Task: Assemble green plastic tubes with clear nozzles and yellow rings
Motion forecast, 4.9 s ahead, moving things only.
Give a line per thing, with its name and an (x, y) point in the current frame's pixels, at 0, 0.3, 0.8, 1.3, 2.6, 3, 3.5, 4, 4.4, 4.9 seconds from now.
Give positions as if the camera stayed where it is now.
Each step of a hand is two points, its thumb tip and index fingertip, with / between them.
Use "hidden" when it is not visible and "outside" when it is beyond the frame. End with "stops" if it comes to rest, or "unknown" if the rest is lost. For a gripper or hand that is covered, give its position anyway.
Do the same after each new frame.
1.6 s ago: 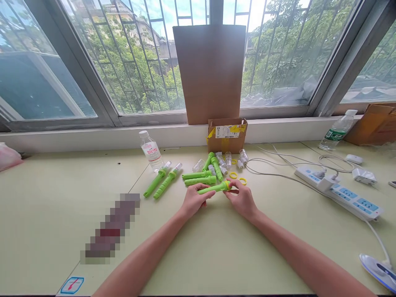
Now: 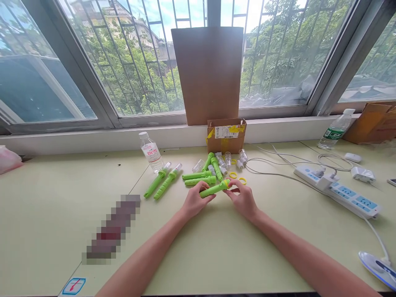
left hand: (217, 196)/(211, 192) (216, 194)/(211, 194) (216, 192)/(211, 197) (215, 190)/(209, 200) (215, 190)/(212, 203) (219, 197)/(211, 195) (216, 192)/(213, 204) (218, 194)/(213, 203) (219, 196)/(212, 196) (219, 196)/(212, 197)

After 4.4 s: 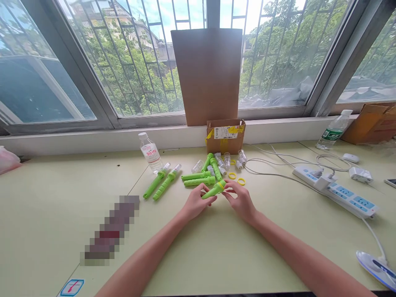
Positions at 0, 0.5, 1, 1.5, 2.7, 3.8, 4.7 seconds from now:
left hand: (218, 196)/(211, 196) (218, 196)/(211, 197) (216, 192)/(212, 201) (215, 192)/(211, 201) (210, 186)/(213, 196) stops
right hand: (223, 192)/(223, 189) (224, 191)/(223, 190) (224, 192)/(222, 190) (224, 194)/(220, 189) (232, 181)/(229, 182) (229, 184)/(227, 186) (229, 184)/(228, 186)

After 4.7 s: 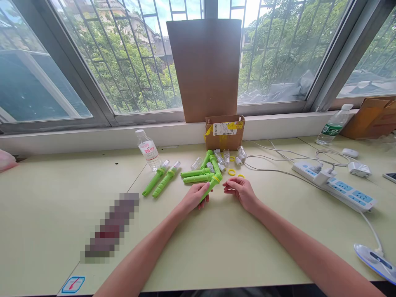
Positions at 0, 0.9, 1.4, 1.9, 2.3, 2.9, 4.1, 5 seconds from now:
right hand: (228, 182)/(227, 183) (228, 179)/(225, 183) (228, 180)/(225, 183) (227, 183)/(224, 181) (226, 181)/(223, 173) (229, 180)/(224, 174) (227, 185)/(222, 181) (227, 180)/(228, 177)

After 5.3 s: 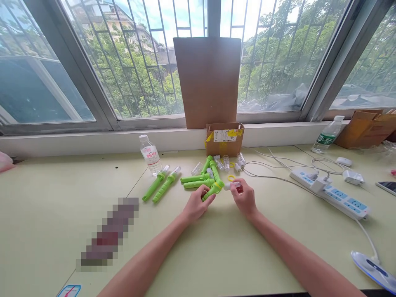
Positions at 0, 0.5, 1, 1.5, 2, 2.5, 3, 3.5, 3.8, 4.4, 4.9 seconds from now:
yellow ring: (217, 187) (220, 190) (220, 194) (219, 195) (218, 196) (217, 198) (213, 188) (210, 185) (211, 185) (214, 189) (214, 190)
translucent white nozzle: (232, 186) (232, 187) (229, 191) (228, 193) (228, 195) (227, 197) (220, 181) (218, 177) (218, 177) (223, 185) (222, 185)
clear plastic cap: (226, 163) (226, 163) (226, 163) (226, 163) (226, 163) (226, 163) (226, 163) (226, 163) (226, 162) (245, 174) (237, 180)
left hand: (215, 195)/(210, 196) (215, 199)/(211, 197) (214, 202)/(212, 199) (214, 200)/(210, 200) (214, 202)/(210, 199) (216, 204)/(208, 204) (214, 195)/(206, 199) (212, 193)/(207, 196) (213, 193)/(206, 197) (215, 197)/(205, 198) (214, 197)/(204, 198)
right hand: (231, 184)/(232, 185) (236, 182)/(233, 183) (230, 187)/(228, 189) (225, 194)/(224, 192) (224, 195)/(223, 195) (224, 196)/(222, 195) (232, 179)/(229, 176) (225, 171)/(228, 166) (228, 168)/(229, 167) (249, 171)/(247, 175) (246, 175)/(244, 179)

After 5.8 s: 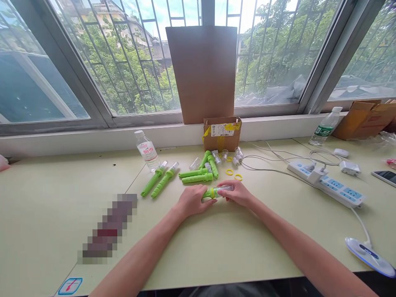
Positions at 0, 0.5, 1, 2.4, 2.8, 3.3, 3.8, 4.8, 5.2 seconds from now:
left hand: (214, 200)/(204, 198) (213, 197)/(206, 195) (214, 198)/(206, 196) (215, 201)/(213, 192) (212, 198)/(214, 193) (207, 198)/(211, 195) (213, 200)/(214, 190) (211, 197)/(212, 189) (211, 196)/(209, 193)
right hand: (218, 192)/(217, 189) (220, 194)/(218, 191) (217, 200)/(214, 194) (218, 200)/(217, 193) (218, 200)/(216, 193) (218, 201)/(216, 196) (218, 198)/(216, 191) (219, 196)/(217, 190) (216, 199)/(219, 195)

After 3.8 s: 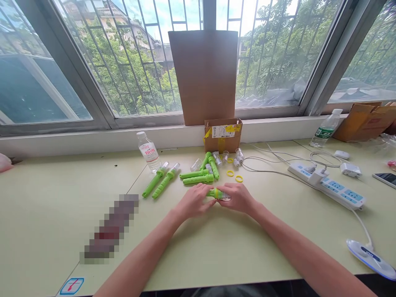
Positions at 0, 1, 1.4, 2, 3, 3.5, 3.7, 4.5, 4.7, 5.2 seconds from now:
green plastic tube: (208, 193) (208, 191) (208, 192) (208, 192) (208, 195) (207, 191) (209, 194) (209, 196) (208, 193) (205, 202)
left hand: (214, 201)/(215, 191) (212, 198)/(213, 190) (212, 197)/(210, 193) (212, 196)/(212, 192) (210, 200)/(211, 196) (208, 193)/(211, 196) (211, 198)/(213, 194) (210, 199)/(211, 197) (211, 195)/(211, 198) (216, 204)/(211, 209)
right hand: (219, 199)/(217, 192) (220, 196)/(218, 191) (217, 200)/(220, 196) (217, 200)/(217, 191) (216, 202)/(217, 193) (217, 197)/(223, 202) (216, 200)/(217, 194) (215, 203)/(220, 196) (217, 200)/(223, 201) (219, 199)/(214, 195)

